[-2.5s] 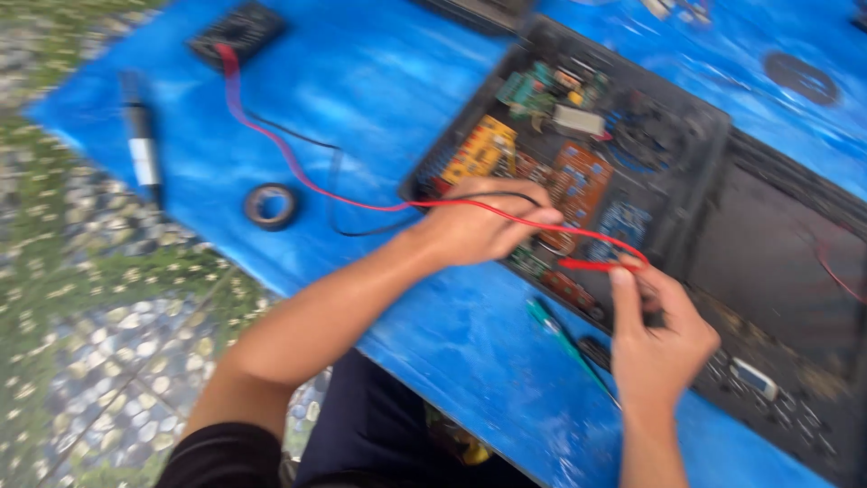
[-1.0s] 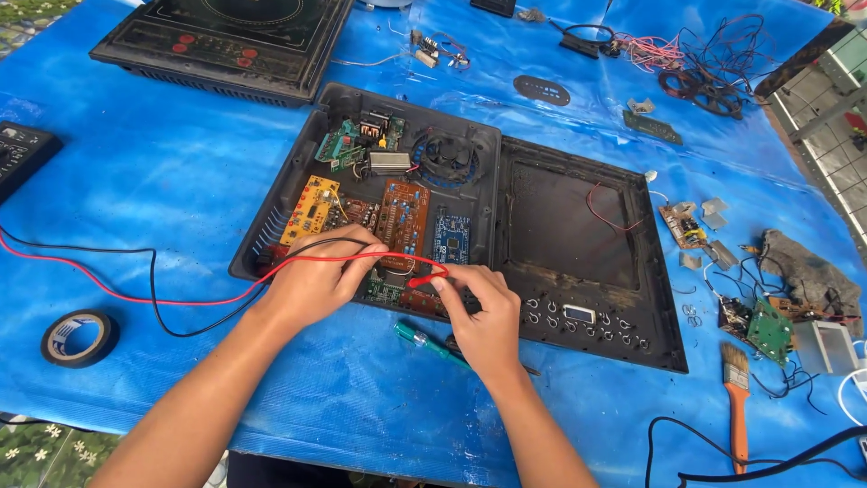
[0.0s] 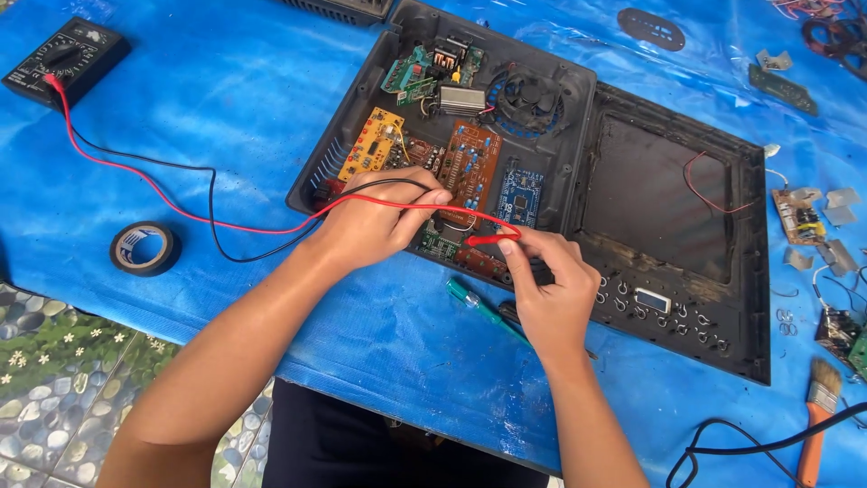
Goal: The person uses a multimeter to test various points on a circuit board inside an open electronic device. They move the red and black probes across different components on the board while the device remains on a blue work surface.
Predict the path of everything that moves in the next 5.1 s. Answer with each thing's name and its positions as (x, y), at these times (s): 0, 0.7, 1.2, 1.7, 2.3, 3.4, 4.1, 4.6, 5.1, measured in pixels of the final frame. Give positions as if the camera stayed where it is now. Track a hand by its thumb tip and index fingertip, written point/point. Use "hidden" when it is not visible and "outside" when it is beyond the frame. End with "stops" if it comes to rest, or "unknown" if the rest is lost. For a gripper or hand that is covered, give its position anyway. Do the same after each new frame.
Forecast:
red multimeter probe: (489, 240) (492, 236) (526, 236) (552, 225) (503, 239) (560, 232) (522, 260) (558, 317) (548, 276)
left hand: (450, 188)/(442, 208) (447, 190)/(440, 209) (440, 183)/(434, 201) (433, 193)/(449, 188) (435, 189)/(447, 176) (441, 196)/(456, 196) (441, 202)/(450, 201) (439, 213)/(448, 208) (435, 208)/(450, 188)
right hand: (509, 241)/(508, 225) (511, 239)/(511, 223) (543, 235)/(543, 223) (533, 217)/(530, 216) (496, 253)/(513, 261) (526, 221)/(521, 224) (507, 254)/(499, 271) (521, 270)/(524, 265) (508, 230)/(534, 267)

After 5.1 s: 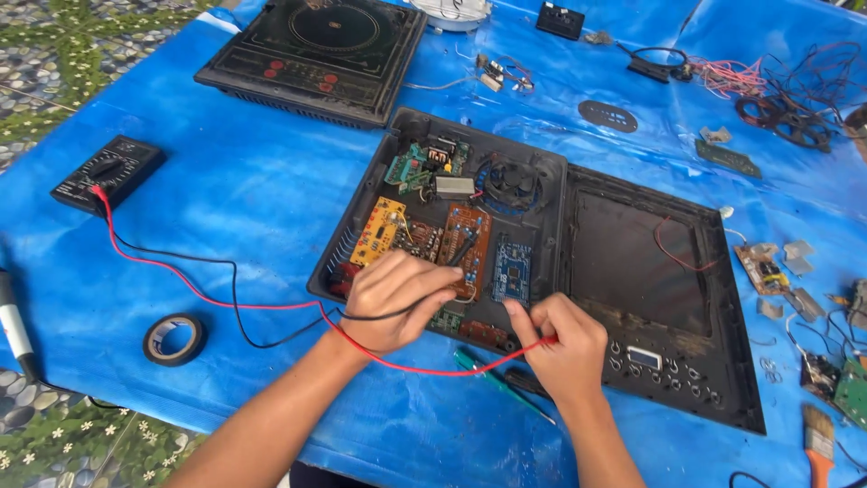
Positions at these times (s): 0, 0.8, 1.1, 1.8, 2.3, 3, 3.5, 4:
red multimeter probe: (550, 340) (574, 359) (535, 371) (540, 313) (551, 303) (559, 304) (560, 296) (559, 296)
black multimeter probe: (461, 253) (454, 272) (463, 264) hidden hidden hidden hidden hidden
left hand: (453, 291)/(464, 274) (449, 296)/(445, 282) (440, 284)/(469, 288) (520, 325)/(506, 306) (525, 342)/(528, 318) (520, 350)/(524, 316) (516, 326)/(525, 307) (515, 327)/(494, 330)
right hand: (511, 301)/(537, 333) (579, 401)/(556, 335) (523, 384)/(519, 337) (529, 326)/(536, 297) (535, 320)/(530, 308) (525, 315)/(531, 310) (519, 312)/(535, 302) (516, 312)/(531, 308)

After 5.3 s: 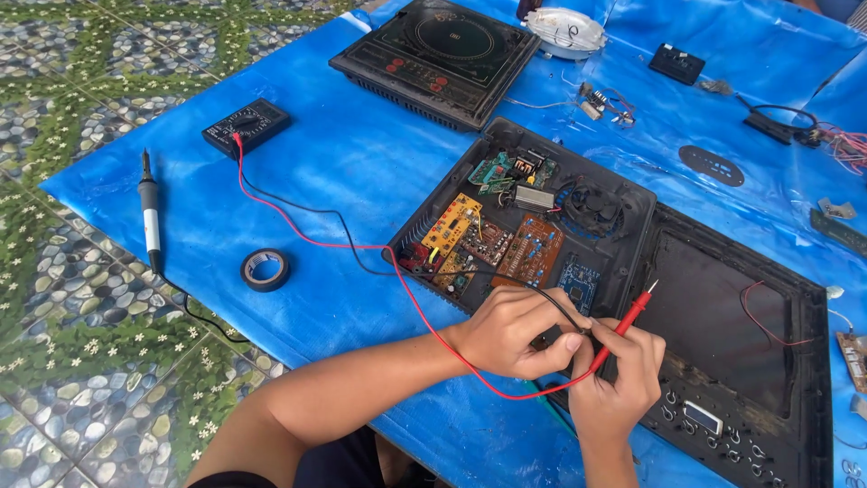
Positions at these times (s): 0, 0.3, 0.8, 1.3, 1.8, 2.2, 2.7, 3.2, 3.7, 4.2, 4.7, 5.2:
red multimeter probe: (623, 325) (623, 326) (624, 324) (633, 326) (593, 338) (585, 338) stops
black multimeter probe: hidden hidden hidden (577, 288) (601, 288) (595, 293) (593, 305) (592, 304) (593, 305) (591, 301) (592, 301) (596, 307)
left hand: (576, 339)/(572, 327) (580, 340)/(578, 324) (580, 333)/(582, 319) (555, 285)/(555, 272) (551, 265)/(581, 267) (553, 269)/(582, 275) (555, 272)/(581, 280) (555, 273)/(581, 279) (552, 271)/(582, 279) (547, 267)/(579, 273) (550, 268)/(581, 274) (555, 276)/(567, 291)
right hand: (584, 329)/(590, 329) (585, 331)/(589, 327) (588, 328)/(595, 324) (625, 376)/(632, 326) (585, 346)/(587, 318) (575, 343)/(574, 318) (572, 340)/(570, 313) (571, 342)/(569, 316) (574, 345)/(571, 318) (575, 345)/(572, 319) stops

